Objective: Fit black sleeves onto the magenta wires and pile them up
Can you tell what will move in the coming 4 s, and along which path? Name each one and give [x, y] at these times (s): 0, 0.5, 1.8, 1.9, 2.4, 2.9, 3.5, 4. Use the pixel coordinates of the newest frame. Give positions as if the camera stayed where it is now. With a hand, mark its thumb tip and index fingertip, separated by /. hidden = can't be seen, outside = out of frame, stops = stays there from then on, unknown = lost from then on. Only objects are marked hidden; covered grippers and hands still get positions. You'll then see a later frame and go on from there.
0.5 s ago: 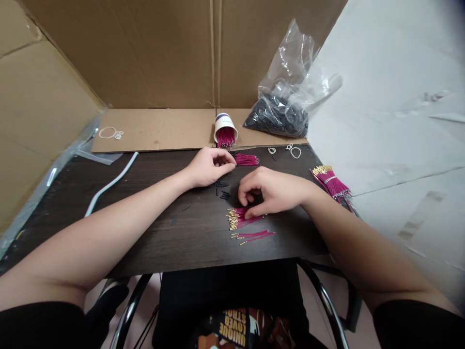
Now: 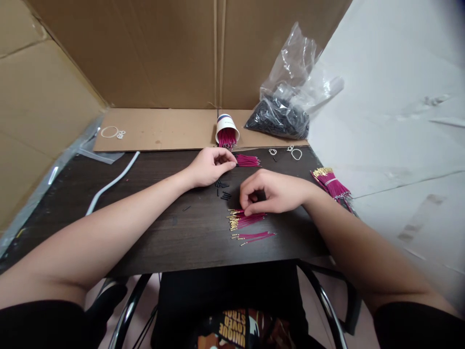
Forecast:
magenta wire with gold terminal: [243, 210] [252, 166] [251, 167] [251, 168] [249, 167] [244, 166] hidden hidden
left hand: [238, 166]/[235, 166] [236, 164]/[233, 162] [240, 166]/[236, 166] [240, 167]/[236, 166] [239, 166]/[236, 167] [229, 157]/[228, 154] [225, 157]/[225, 155] [225, 159]/[226, 156]
right hand: [245, 216]/[249, 216] [251, 170]/[250, 172] [247, 170]/[247, 172] [246, 170]/[246, 172] [245, 168]/[244, 172] [245, 168]/[246, 170] [251, 166]/[251, 156] [249, 167]/[252, 157]

